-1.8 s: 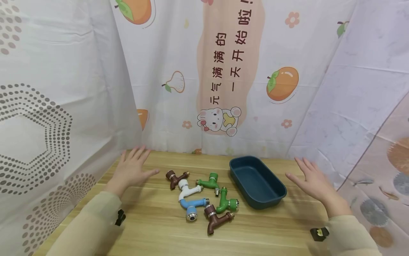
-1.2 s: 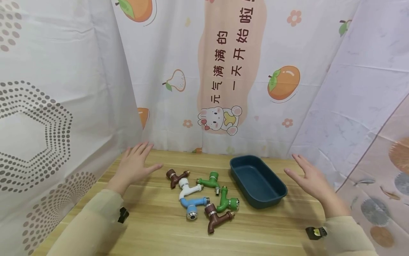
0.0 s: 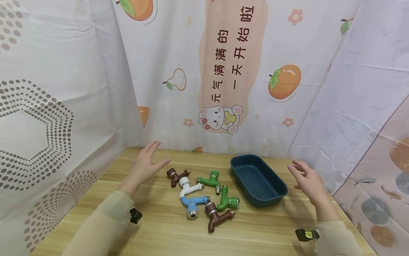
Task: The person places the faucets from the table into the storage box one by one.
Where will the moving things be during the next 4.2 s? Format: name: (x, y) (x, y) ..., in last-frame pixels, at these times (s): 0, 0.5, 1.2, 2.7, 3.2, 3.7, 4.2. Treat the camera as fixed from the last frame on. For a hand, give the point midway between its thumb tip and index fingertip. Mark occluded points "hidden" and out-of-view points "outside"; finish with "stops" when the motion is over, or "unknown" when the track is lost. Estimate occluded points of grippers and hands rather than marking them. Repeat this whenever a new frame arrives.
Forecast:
right hand: (292, 164) (289, 170) (287, 178) (283, 186) stops

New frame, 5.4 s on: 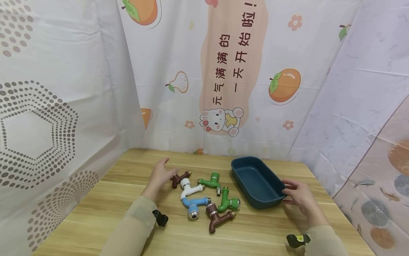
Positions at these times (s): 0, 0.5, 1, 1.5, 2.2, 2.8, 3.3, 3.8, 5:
small brown faucet: (178, 178) (178, 178) (178, 178) (178, 178) (178, 178) (179, 178) (179, 178) (179, 178) (179, 167)
left hand: (170, 164) (169, 165) (171, 169) (171, 171) (173, 173) (175, 173) (174, 174) (173, 176) (171, 164)

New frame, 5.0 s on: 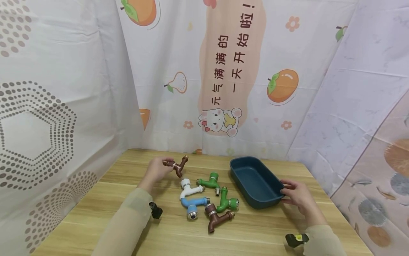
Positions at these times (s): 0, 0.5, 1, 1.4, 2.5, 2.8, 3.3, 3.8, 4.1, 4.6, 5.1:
small brown faucet: (178, 167) (181, 164) (187, 162) (193, 161) (207, 161) (211, 162) (218, 163) (224, 165) (227, 165) (235, 169) (244, 174)
left hand: (170, 165) (174, 162) (181, 161) (186, 160) (200, 160) (204, 160) (212, 162) (218, 163) (222, 164) (230, 167) (239, 173)

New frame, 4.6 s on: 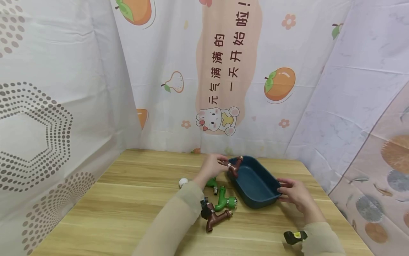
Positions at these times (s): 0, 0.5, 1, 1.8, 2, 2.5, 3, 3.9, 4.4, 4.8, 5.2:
small brown faucet: (233, 168) (242, 173) (245, 177) (253, 188) stops
left hand: (228, 166) (237, 172) (241, 176) (241, 173) (239, 172) (233, 168) (228, 165) (212, 160) (207, 158) (202, 158) (197, 159)

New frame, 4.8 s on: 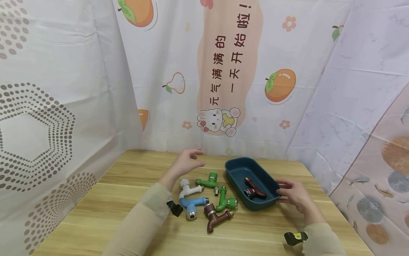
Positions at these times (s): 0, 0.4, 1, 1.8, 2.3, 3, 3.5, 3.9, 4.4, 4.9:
left hand: (203, 159) (198, 159) (190, 162) (187, 167) (185, 171) (185, 178) (185, 181) stops

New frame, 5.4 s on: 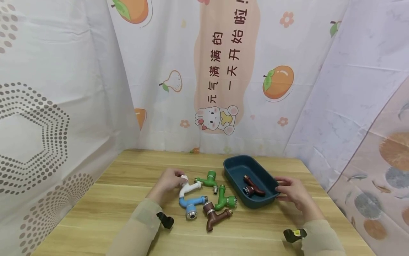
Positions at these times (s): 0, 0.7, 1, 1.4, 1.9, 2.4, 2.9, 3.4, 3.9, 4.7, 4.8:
white faucet: (187, 186) (187, 181) (186, 179) (185, 176) (185, 173) (185, 173) (188, 174) (194, 172) (199, 170) (208, 168) (209, 168)
left hand: (183, 180) (182, 174) (181, 172) (179, 169) (178, 166) (179, 167) (182, 167) (188, 165) (194, 162) (203, 161) (205, 161)

